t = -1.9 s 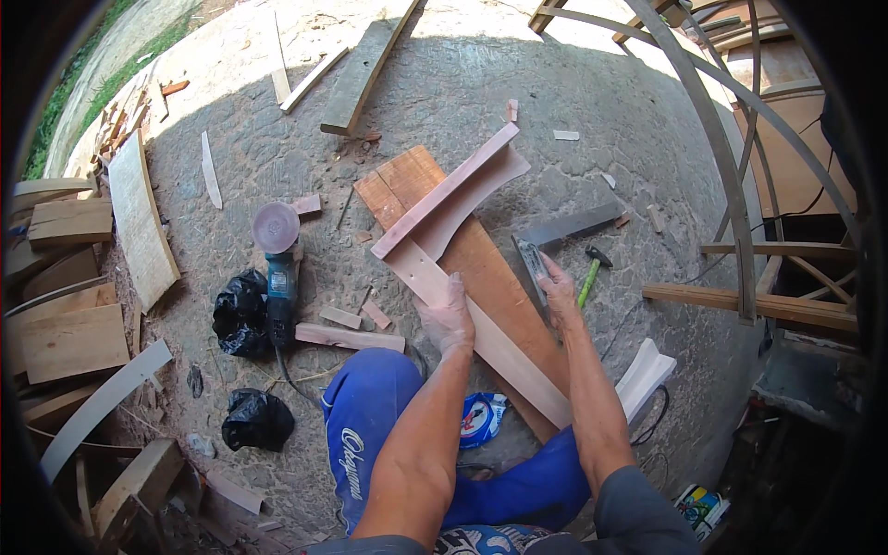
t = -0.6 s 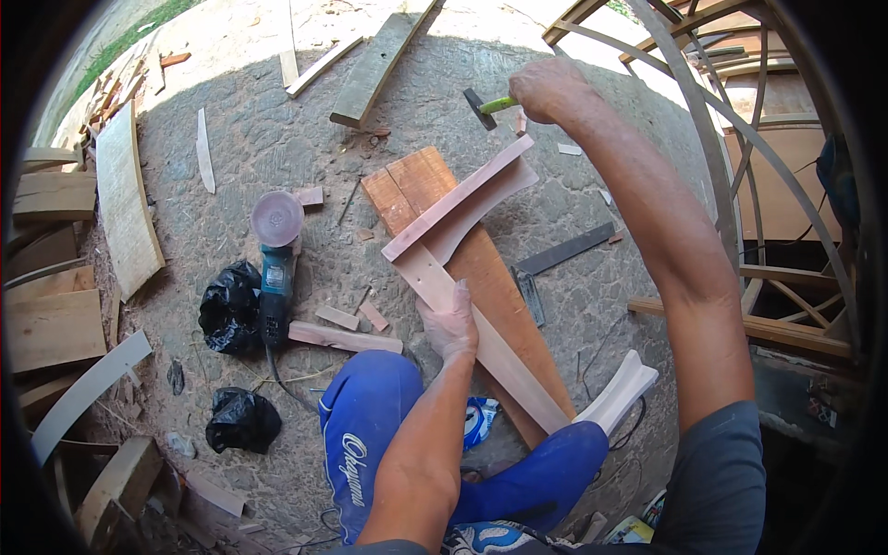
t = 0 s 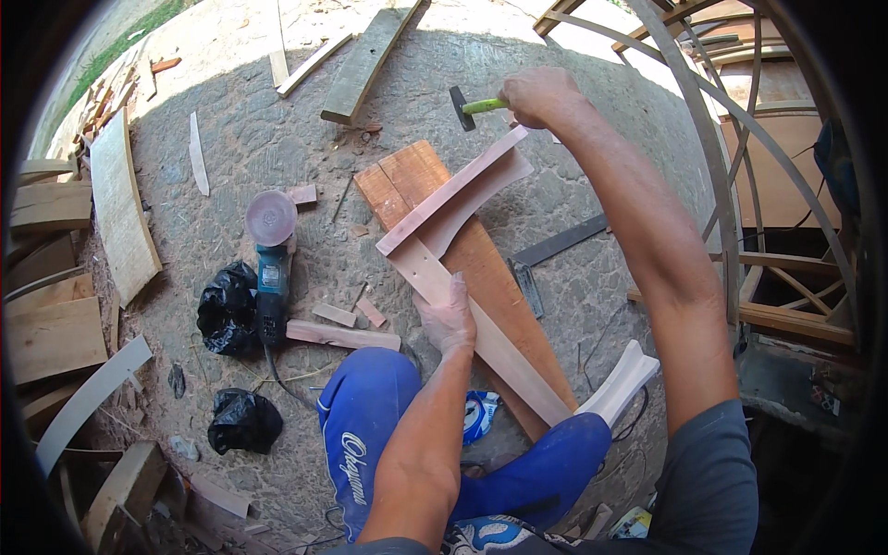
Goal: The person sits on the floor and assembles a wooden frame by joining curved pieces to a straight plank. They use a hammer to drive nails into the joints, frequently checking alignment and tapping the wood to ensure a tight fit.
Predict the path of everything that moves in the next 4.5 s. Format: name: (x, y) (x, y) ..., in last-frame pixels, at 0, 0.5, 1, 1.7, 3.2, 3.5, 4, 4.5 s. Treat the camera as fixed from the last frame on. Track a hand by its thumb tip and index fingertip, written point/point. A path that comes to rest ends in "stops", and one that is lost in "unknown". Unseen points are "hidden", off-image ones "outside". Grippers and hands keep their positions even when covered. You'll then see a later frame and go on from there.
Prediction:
hammer with green handle: (484, 105) (599, 268) (578, 282) stops
metal try square: (547, 248) (547, 248) (552, 240) (481, 205) (470, 195) (469, 195) (541, 228) (536, 234)
left hand: (459, 275)/(425, 282) (460, 273)/(424, 278) (453, 272)/(418, 275) (445, 274)/(417, 274) (444, 273)/(420, 279) (444, 272)/(419, 275) (443, 267)/(418, 276) (441, 260)/(393, 267)
right hand: (519, 107)/(514, 98) (586, 285)/(595, 278) (520, 281)/(534, 265) (449, 266)/(444, 252) (433, 252)/(446, 234) (434, 251)/(447, 233) (514, 260)/(523, 249) (477, 327)/(481, 294)

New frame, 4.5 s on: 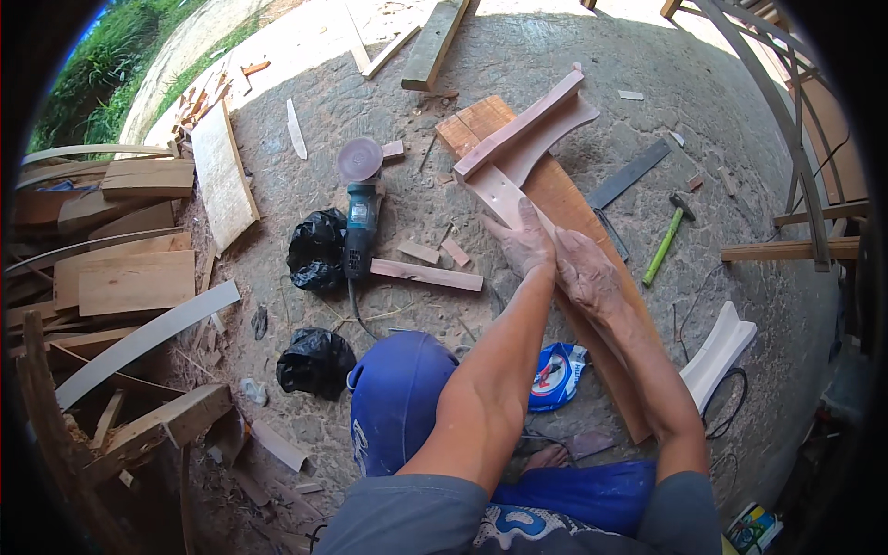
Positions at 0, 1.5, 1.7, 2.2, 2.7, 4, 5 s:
left hand: (521, 197)/(477, 213) (312, 252)/(314, 248) (321, 251)/(323, 244) (285, 230)/(284, 238) (470, 162)/(468, 154) (478, 153)/(479, 157) (491, 160)/(487, 162)
right hand: (559, 263)/(561, 228) (552, 267)/(552, 220) (553, 268)/(555, 222) (545, 269)/(548, 224) (546, 268)/(548, 223) (542, 271)/(543, 226) (654, 243)/(661, 238)

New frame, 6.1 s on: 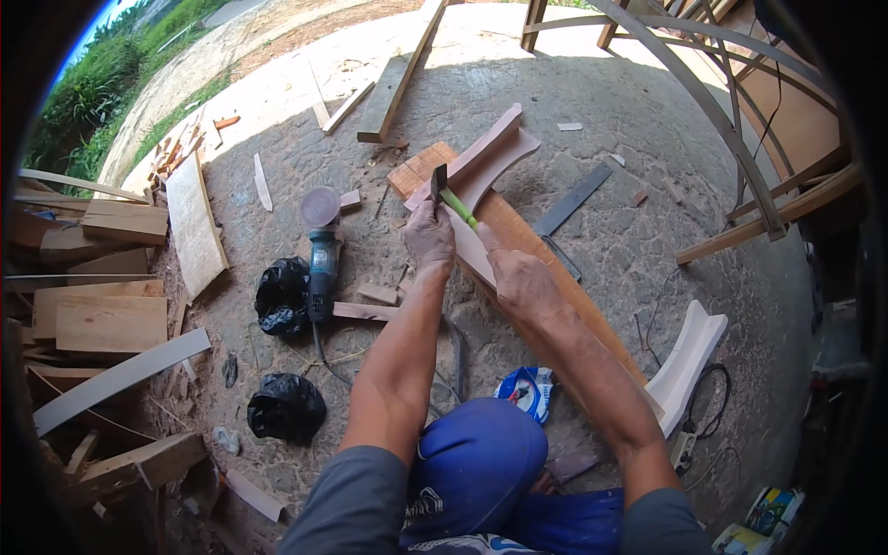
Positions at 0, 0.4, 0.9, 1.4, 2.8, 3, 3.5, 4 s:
hammer with green handle: (458, 207) (512, 212) (508, 204) (496, 205) (511, 147) (475, 185) (485, 179) (514, 193)
pale wooden frame of plank and curved piece: (473, 251) (475, 243) (467, 246) (473, 245) (468, 236) (472, 228) (472, 239) (475, 230)
left hand: (440, 203)/(436, 205) (452, 235)/(421, 227) (422, 229)/(419, 235) (432, 229)/(425, 235) (431, 229)/(423, 232) (439, 226)/(431, 229) (434, 226)/(426, 230) (437, 219)/(427, 225)
right hand: (496, 260)/(490, 220) (510, 255)/(523, 222) (506, 257)/(513, 229) (515, 262)/(519, 221) (526, 236)/(524, 187) (513, 253)/(506, 214) (513, 260)/(504, 211) (511, 240)/(517, 225)

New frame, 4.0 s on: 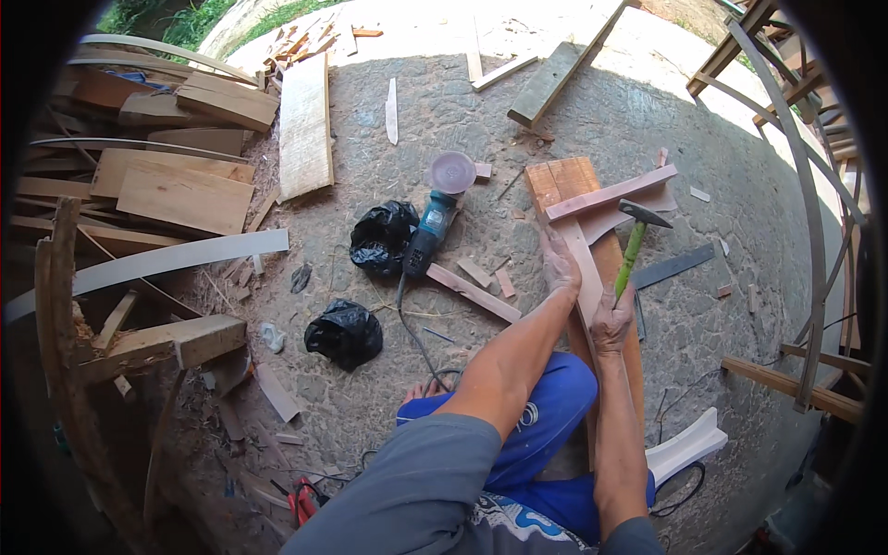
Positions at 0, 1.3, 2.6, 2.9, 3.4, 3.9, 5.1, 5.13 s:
hammer with green handle: (631, 251) (631, 251) (631, 251) (627, 247) (591, 244) (574, 250) (596, 262) (597, 258)
left hand: (553, 230)/(540, 225) (367, 237)/(365, 236) (553, 228)/(551, 223) (555, 231)/(554, 226) (554, 233)/(554, 227) (554, 233)/(554, 226) (572, 246)/(544, 227) (569, 246)/(542, 228)
right hand: (607, 285)/(617, 271) (613, 279)/(616, 273) (613, 279)/(616, 273) (609, 279)/(613, 271) (592, 306)/(609, 270) (584, 306)/(594, 270) (597, 301)/(607, 271) (597, 301)/(608, 271)

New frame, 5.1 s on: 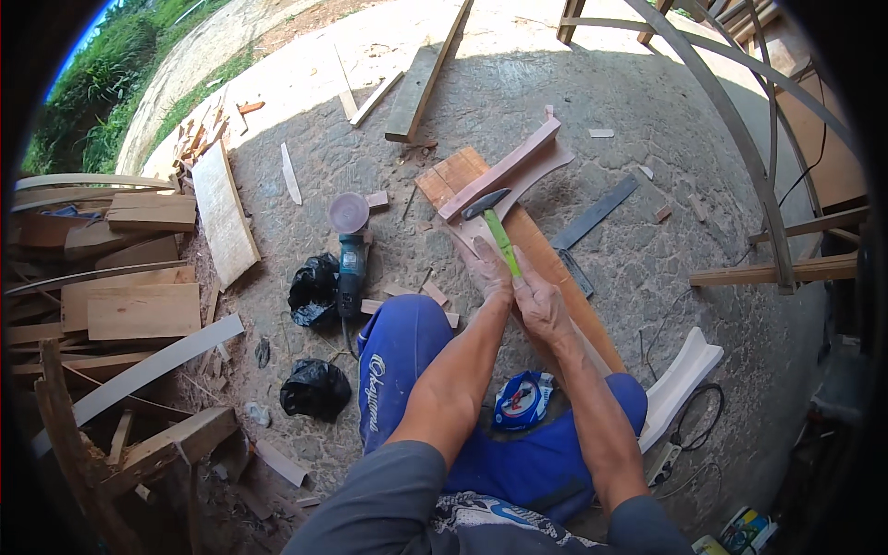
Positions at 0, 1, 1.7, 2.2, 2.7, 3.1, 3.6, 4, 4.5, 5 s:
hammer with green handle: (501, 237) (478, 244) (506, 251) (474, 233) (592, 249) (585, 247) (587, 245) (590, 245) (587, 244) (594, 242)
thin metal nail punch: hidden hidden hidden hidden hidden hidden (424, 274) (435, 268) (435, 207) (450, 205)
left hand: (477, 236)/(450, 230) (467, 249)/(464, 243) (469, 243)/(457, 234) (466, 245)/(460, 239) (527, 235)/(515, 215) (457, 202)/(459, 202) (424, 284)/(415, 280) (422, 279)/(420, 275) (432, 210)/(436, 208) (453, 205)/(452, 201)
right hand: (518, 278)/(518, 245) (515, 295)/(503, 257) (523, 289)/(518, 253) (513, 290)/(505, 253) (572, 278)/(588, 266) (562, 276)/(579, 261) (568, 277)/(580, 264) (570, 272)/(582, 265) (567, 272)/(582, 261) (575, 267)/(590, 257)

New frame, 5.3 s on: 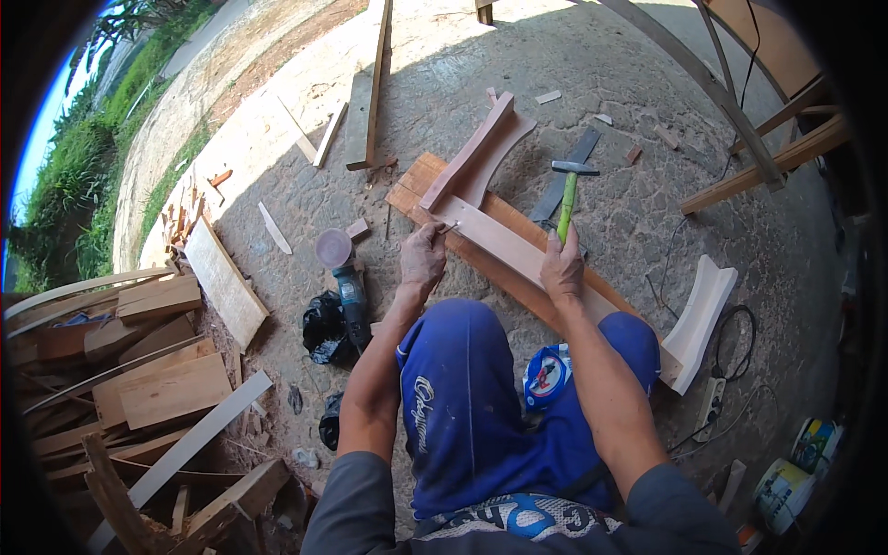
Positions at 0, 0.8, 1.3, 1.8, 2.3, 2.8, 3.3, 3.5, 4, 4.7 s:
hammer with green handle: (568, 203) (498, 221) (486, 228) (473, 229) (461, 213) (486, 228) (489, 228) (490, 228) (488, 226) (464, 167)
left hand: (442, 232)/(442, 226) (448, 233)/(445, 232) (449, 236)/(449, 238) (451, 238)/(450, 242) (449, 240)/(450, 240) (448, 237)/(454, 246) (436, 229)/(432, 233) stops
right hand: (554, 232)/(567, 220) (510, 264)/(515, 232) (506, 273)/(500, 233) (501, 270)/(490, 231) (501, 260)/(495, 219) (501, 271)/(500, 231) (502, 272)/(506, 231) (503, 273)/(507, 232) (503, 271)/(504, 231) (482, 242)/(486, 190)

